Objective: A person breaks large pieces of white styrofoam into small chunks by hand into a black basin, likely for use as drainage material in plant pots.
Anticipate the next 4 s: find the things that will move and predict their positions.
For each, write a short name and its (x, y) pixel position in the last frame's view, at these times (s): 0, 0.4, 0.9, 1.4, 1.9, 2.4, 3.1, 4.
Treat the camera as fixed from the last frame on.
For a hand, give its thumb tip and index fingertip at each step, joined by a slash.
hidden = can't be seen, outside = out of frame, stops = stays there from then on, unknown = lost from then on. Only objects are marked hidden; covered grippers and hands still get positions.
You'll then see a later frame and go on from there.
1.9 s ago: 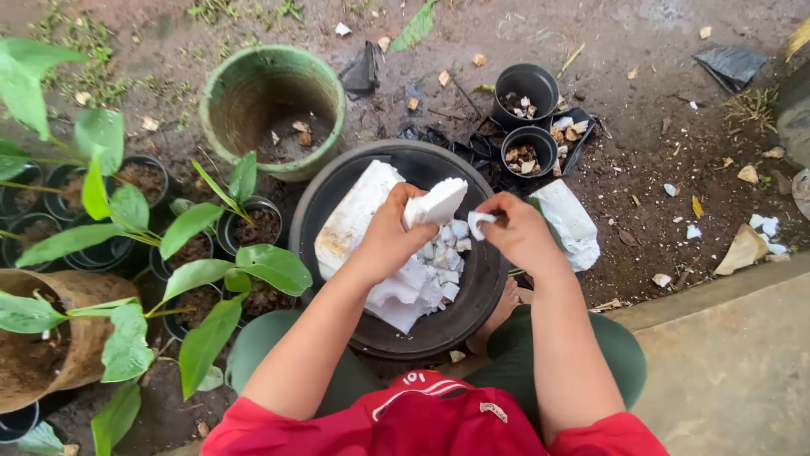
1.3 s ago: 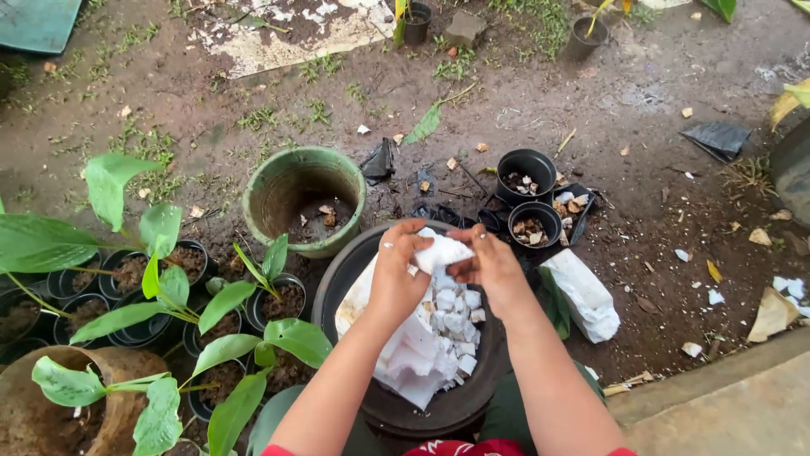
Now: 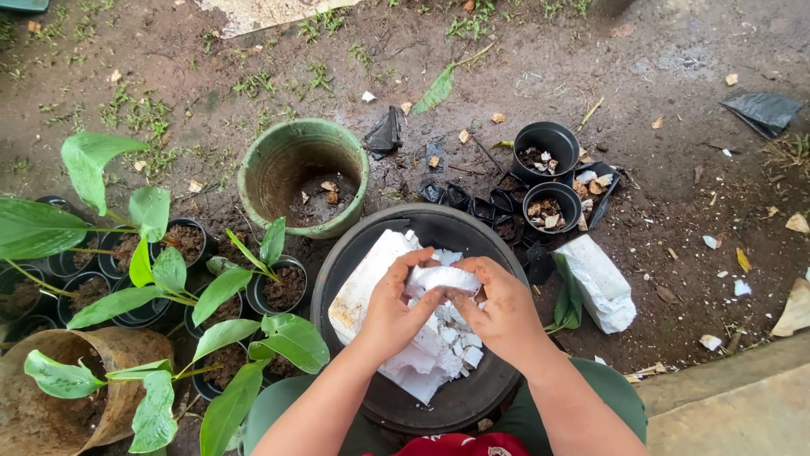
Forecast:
flat white styrofoam piece: (443, 280) (440, 285) (438, 283) (418, 274) (449, 294) (464, 291) (454, 287) hidden
left hand: (438, 292)/(428, 256) (439, 295)/(430, 254) (434, 293)/(423, 270) (428, 285)/(413, 260) (448, 309)/(444, 262) (443, 309)/(437, 255) (449, 303)/(430, 264) (446, 303)/(440, 305)
right hand: (452, 287)/(453, 266) (452, 301)/(462, 276) (450, 297)/(460, 276) (470, 295)/(480, 284) (478, 288)/(481, 264) (462, 299)/(467, 278) (467, 297)/(470, 270) (461, 298)/(450, 311)

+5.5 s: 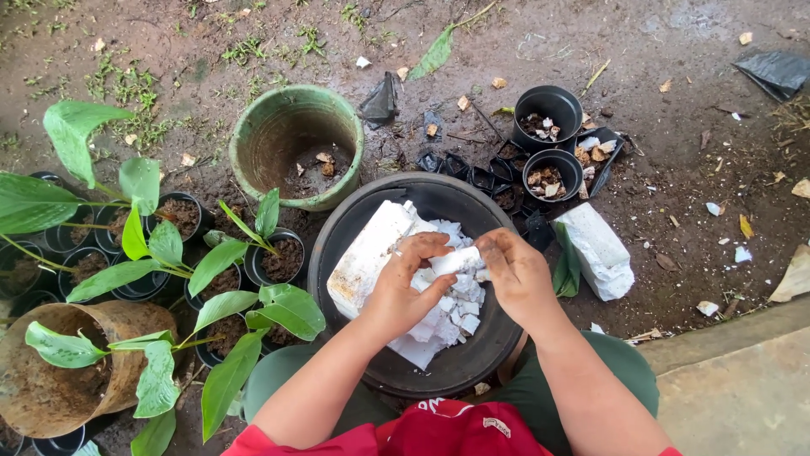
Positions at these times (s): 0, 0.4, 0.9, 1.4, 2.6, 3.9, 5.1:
large white styrofoam block: (380, 269) (380, 269) (380, 269) (380, 269) (387, 285) (374, 291) (382, 277)
flat white styrofoam piece: (456, 262) (458, 266) (457, 278) (456, 290) hidden hidden hidden
left hand: (453, 276)/(444, 252) (450, 274)/(447, 244) (445, 276)/(450, 283) (447, 291)/(447, 295) (399, 311)/(380, 249) (347, 268)/(289, 228) (421, 308)/(425, 299)
right hand: (489, 244)/(474, 252) (463, 262)/(463, 260) (461, 267)/(452, 279) (462, 263)/(451, 294) (420, 328)/(434, 295) (431, 321)/(448, 301) (430, 337)/(444, 306)

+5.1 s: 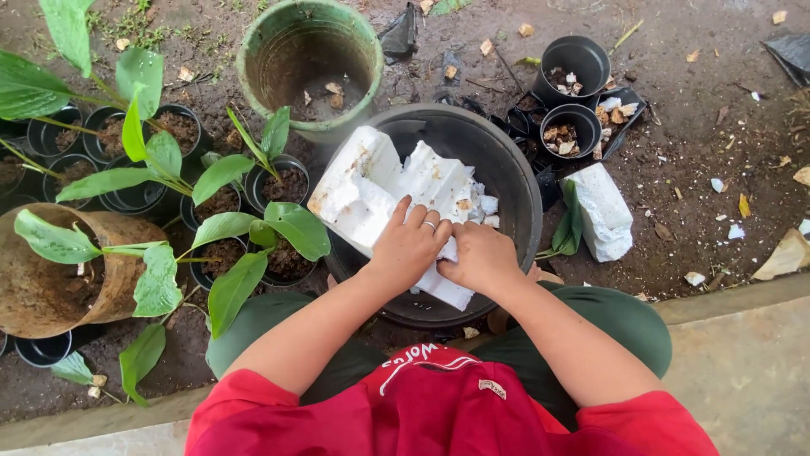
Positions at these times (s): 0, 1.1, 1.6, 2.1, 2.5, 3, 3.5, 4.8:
large white styrofoam block: (395, 203) (387, 189) (392, 147) (388, 170) (403, 170) stops
long white styrofoam piece: hidden hidden (483, 197) (488, 175) (474, 189) (470, 216) (464, 212) (477, 221)
left hand: (430, 239)/(437, 229) (433, 253)/(446, 235) (421, 226)/(433, 221) (430, 265)/(429, 225) (475, 227)/(458, 172) (468, 233)/(462, 202) (477, 231)/(466, 201) (479, 232)/(465, 214)
right hand: (437, 267)/(454, 240) (436, 277)/(448, 253) (465, 211)/(469, 186) (475, 187)/(492, 166) (467, 192)/(489, 167) (477, 229)/(485, 201) (477, 195)/(485, 201) (490, 200)/(482, 217)

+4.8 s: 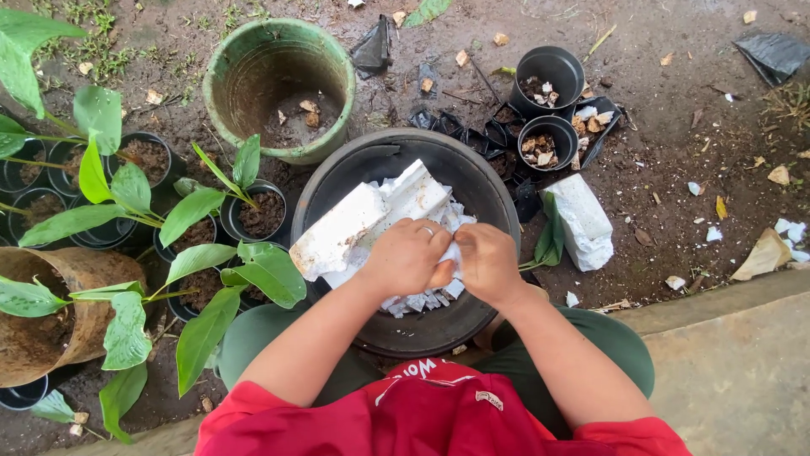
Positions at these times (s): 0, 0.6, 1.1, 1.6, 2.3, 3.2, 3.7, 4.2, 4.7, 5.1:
long white styrofoam piece: (452, 253) (431, 233) (443, 230) (447, 213) (442, 239) (442, 250) (440, 256) (440, 243) (449, 239) hidden
left hand: (453, 264)/(440, 244) (410, 221)/(430, 225) (429, 216)/(430, 218) (434, 222)/(420, 198) (432, 231)/(430, 226) (436, 226)/(439, 238) (436, 221)/(441, 236) (419, 208)/(433, 228) (429, 218)/(443, 226) (432, 226)/(440, 238)
right hand: (462, 234)/(457, 248) (473, 216)/(466, 235) (469, 224)/(464, 222) (455, 224)/(461, 209) (445, 239)/(461, 229) (453, 235)/(459, 243) (487, 210)/(456, 239) (473, 222)/(462, 220) (443, 242)/(453, 234) (446, 233)/(445, 237)

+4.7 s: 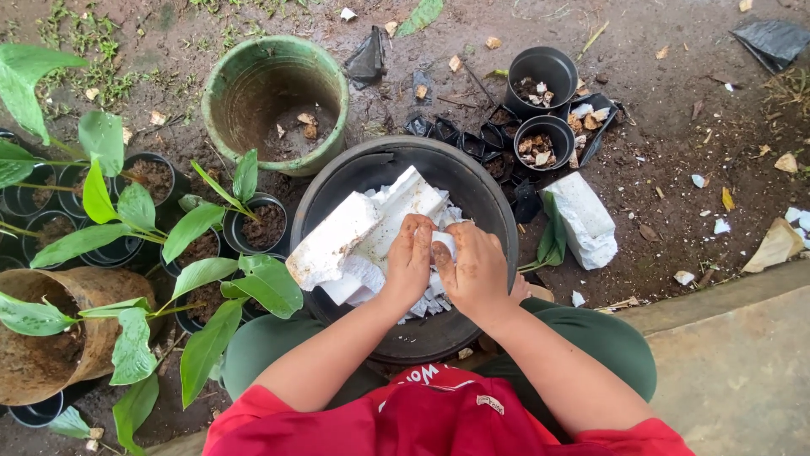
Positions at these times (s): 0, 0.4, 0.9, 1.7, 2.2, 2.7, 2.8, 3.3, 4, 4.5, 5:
long white styrofoam piece: (442, 243) hidden hidden (436, 249) (431, 236) (441, 238) (441, 239) (451, 232) (446, 241) (458, 251) (450, 242)
left hand: (420, 224)/(435, 231) (425, 231)/(434, 243) (429, 235)/(437, 242) (425, 216)/(435, 239) (408, 205)/(417, 217) (429, 226)/(434, 220) (427, 230)/(437, 222) (433, 222)/(449, 222) (440, 236)/(442, 241) (442, 245)/(446, 252) (438, 252)/(433, 246)
right hand: (435, 247)/(446, 239) (438, 238)/(439, 242) (452, 235)/(442, 246) (467, 212)/(453, 245) (457, 232)/(463, 240) (457, 215)/(448, 224) (454, 218)/(448, 227) (448, 229)/(456, 216) (460, 231)/(450, 242) (459, 226)/(446, 250) (458, 234)/(460, 241)

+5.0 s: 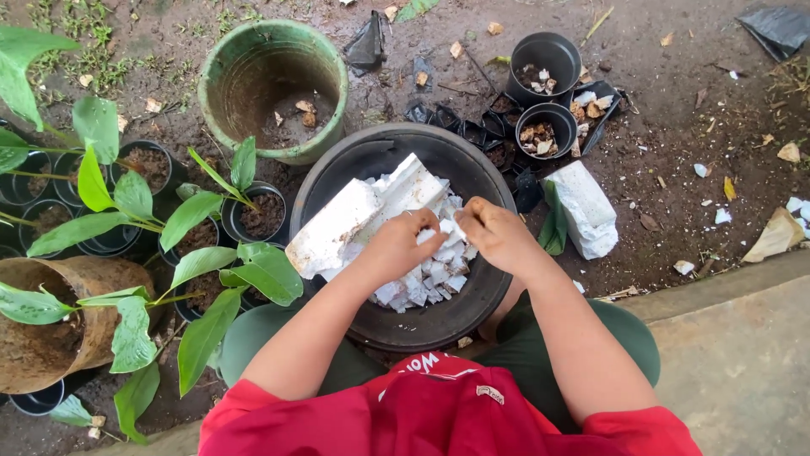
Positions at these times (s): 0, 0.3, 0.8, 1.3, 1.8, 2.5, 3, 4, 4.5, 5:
small white styrofoam piece: hidden hidden hidden hidden hidden hidden hidden (419, 237) (419, 230) (430, 257)
left hand: (442, 238)/(436, 233) (440, 288)/(438, 264) (419, 235)/(420, 220) (369, 230)/(362, 175) (377, 224)/(367, 172) (375, 272)/(383, 251) (377, 274)/(388, 258) (380, 296)/(375, 238) (410, 265)/(394, 214) (438, 273)/(430, 228)
right hand: (461, 221)/(464, 228) (455, 259)/(458, 258) (454, 252)/(458, 248) (408, 269)/(422, 247) (383, 284)/(409, 262) (385, 277)/(407, 267) (384, 279)/(408, 261) (409, 255)/(410, 237) (412, 241)/(416, 213) (429, 247)/(443, 239)

